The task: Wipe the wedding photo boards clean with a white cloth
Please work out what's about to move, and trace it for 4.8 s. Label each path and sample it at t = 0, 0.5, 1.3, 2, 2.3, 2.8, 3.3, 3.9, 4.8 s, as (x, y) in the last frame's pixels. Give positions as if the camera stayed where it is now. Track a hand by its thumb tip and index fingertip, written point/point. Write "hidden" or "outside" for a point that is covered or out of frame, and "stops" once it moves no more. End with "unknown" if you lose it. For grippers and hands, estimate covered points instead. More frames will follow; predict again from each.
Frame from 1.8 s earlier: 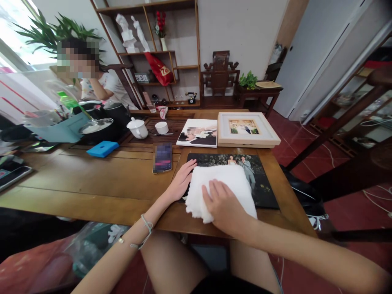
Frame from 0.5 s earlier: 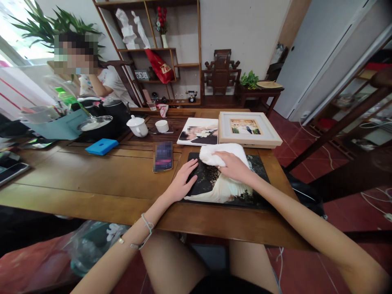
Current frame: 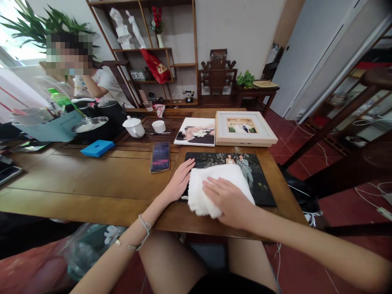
white folded cloth: (219, 189) (224, 189) (220, 194) (233, 170) (235, 180) (248, 159) (225, 185) (231, 209) (238, 168)
right hand: (218, 212)/(202, 191) (221, 211)/(204, 185) (213, 215)/(201, 186) (235, 188)/(218, 168) (235, 204)/(218, 178) (246, 173)/(234, 155) (231, 208)/(208, 184) (238, 235)/(210, 204) (250, 183)/(229, 164)

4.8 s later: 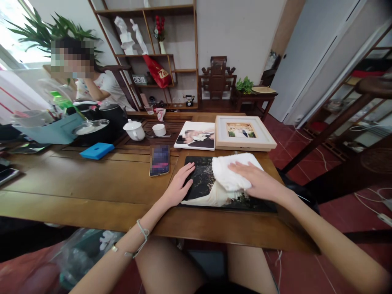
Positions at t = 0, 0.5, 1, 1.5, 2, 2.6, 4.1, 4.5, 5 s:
white folded cloth: (238, 171) (237, 215) (252, 177) (238, 165) (236, 213) (226, 203) (207, 161) (233, 165) (223, 164)
right hand: (249, 187)/(228, 168) (257, 237)/(224, 211) (259, 196)/(246, 175) (238, 177)/(230, 166) (255, 245)/(215, 208) (221, 231)/(207, 194) (196, 162)/(196, 159) (223, 179)/(218, 164) (215, 174)/(210, 159)

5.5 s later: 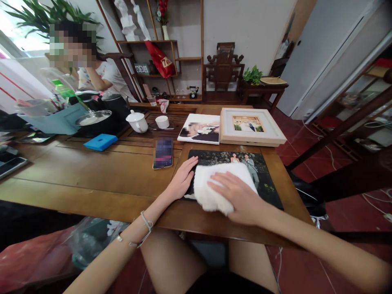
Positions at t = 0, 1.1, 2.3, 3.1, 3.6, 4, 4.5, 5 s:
white folded cloth: (224, 186) (250, 159) (232, 176) (252, 181) (221, 194) (266, 164) (222, 168) (244, 166)
right hand: (227, 210)/(209, 185) (241, 172)/(236, 155) (236, 198)/(217, 175) (251, 201)/(235, 175) (220, 221)/(204, 188) (255, 174)/(250, 157) (220, 187)/(207, 165) (234, 181)/(228, 159)

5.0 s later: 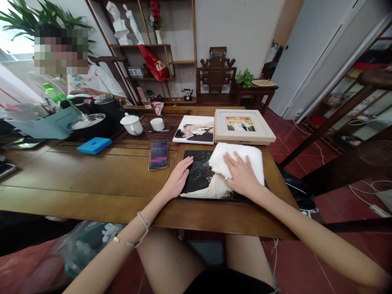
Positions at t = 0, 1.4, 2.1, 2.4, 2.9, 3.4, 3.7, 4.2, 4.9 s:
white folded cloth: (237, 163) (252, 171) (256, 166) (235, 193) (255, 165) (229, 159) (219, 194) (214, 181) (211, 157)
right hand: (228, 178)/(222, 158) (246, 187)/(234, 164) (252, 182)/(240, 162) (244, 220)/(216, 190) (249, 180)/(240, 160) (227, 176)/(215, 158) (214, 220)/(200, 187) (198, 203)/(197, 180) (197, 155)/(198, 152)

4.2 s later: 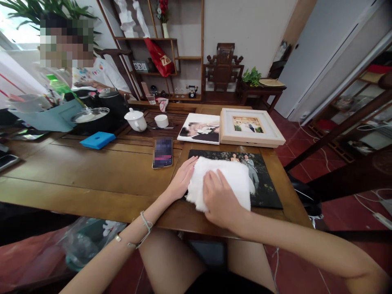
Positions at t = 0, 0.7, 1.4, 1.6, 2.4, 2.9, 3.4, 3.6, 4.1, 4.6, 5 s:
white folded cloth: (220, 184) (218, 158) (229, 158) (220, 161) (224, 188) (235, 164) (232, 165) (241, 161) (229, 188) (243, 175) (246, 164)
left hand: (193, 167)/(201, 160) (196, 169)/(201, 163) (193, 167)/(197, 159) (192, 166)/(197, 158) (197, 170)/(201, 159) (198, 171)/(203, 162) (199, 171)/(204, 162) (200, 172)/(205, 163) (201, 175)/(205, 165) stops
right hand: (203, 205)/(202, 182) (203, 156)/(204, 152) (218, 166)/(214, 158) (207, 173)/(204, 159) (219, 215)/(206, 184) (228, 179)/(220, 158) (234, 184)/(216, 167) (242, 176)/(227, 160) (235, 212)/(210, 188) (245, 198)/(224, 175) (246, 181)/(230, 164)

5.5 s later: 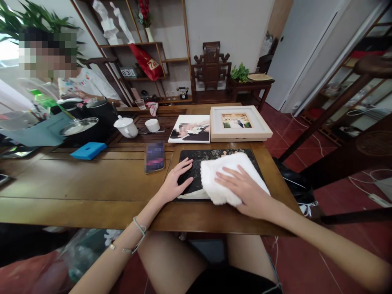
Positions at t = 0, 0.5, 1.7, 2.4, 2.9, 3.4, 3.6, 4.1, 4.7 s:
white folded cloth: (232, 178) (235, 153) (209, 192) (226, 174) (200, 152) (241, 155) (226, 191) (246, 155) (244, 158)
left hand: (193, 177)/(196, 164) (192, 177)/(196, 164) (187, 170)/(193, 160) (190, 172)/(194, 162) (192, 176)/(193, 163) (190, 173)/(194, 161) (188, 172)/(194, 161) unknown
right hand: (240, 200)/(214, 180) (232, 163)/(220, 149) (204, 217)/(193, 190) (224, 191)/(211, 173) (189, 158)/(189, 153) (235, 168)/(228, 155) (230, 214)/(209, 193) (243, 168)/(233, 151) (245, 174)/(231, 156)

